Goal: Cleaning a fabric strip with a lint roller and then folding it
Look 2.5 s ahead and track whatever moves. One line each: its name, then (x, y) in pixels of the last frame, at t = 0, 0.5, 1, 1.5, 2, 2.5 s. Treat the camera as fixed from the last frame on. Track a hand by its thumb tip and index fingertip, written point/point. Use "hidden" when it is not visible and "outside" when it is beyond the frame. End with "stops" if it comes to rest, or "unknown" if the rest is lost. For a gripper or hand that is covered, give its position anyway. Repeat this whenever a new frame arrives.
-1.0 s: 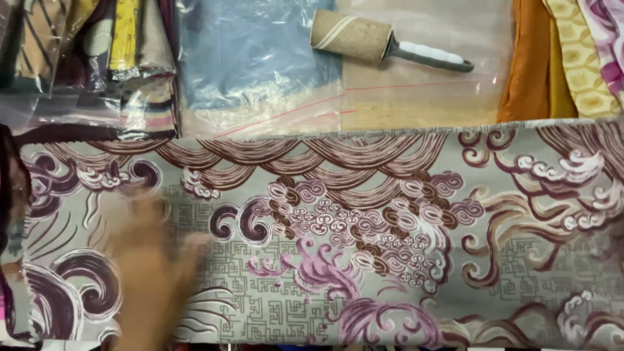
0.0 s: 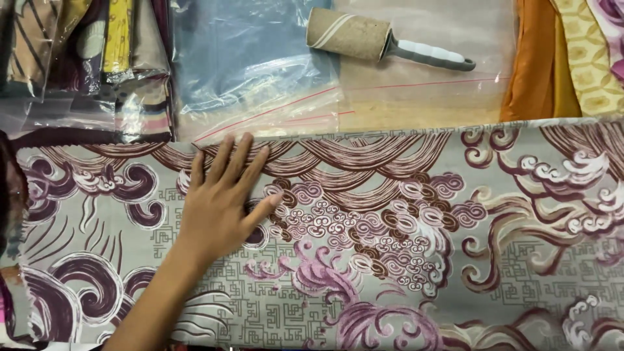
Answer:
lint roller with gray and white handle: (383, 42) (383, 42) (383, 42) (389, 43) (463, 119) (603, 182)
left hand: (281, 202)/(265, 146) (208, 214)/(176, 161) (141, 189)/(104, 151) (115, 180)/(72, 145) (116, 179)/(62, 147) (361, 259)/(368, 212)

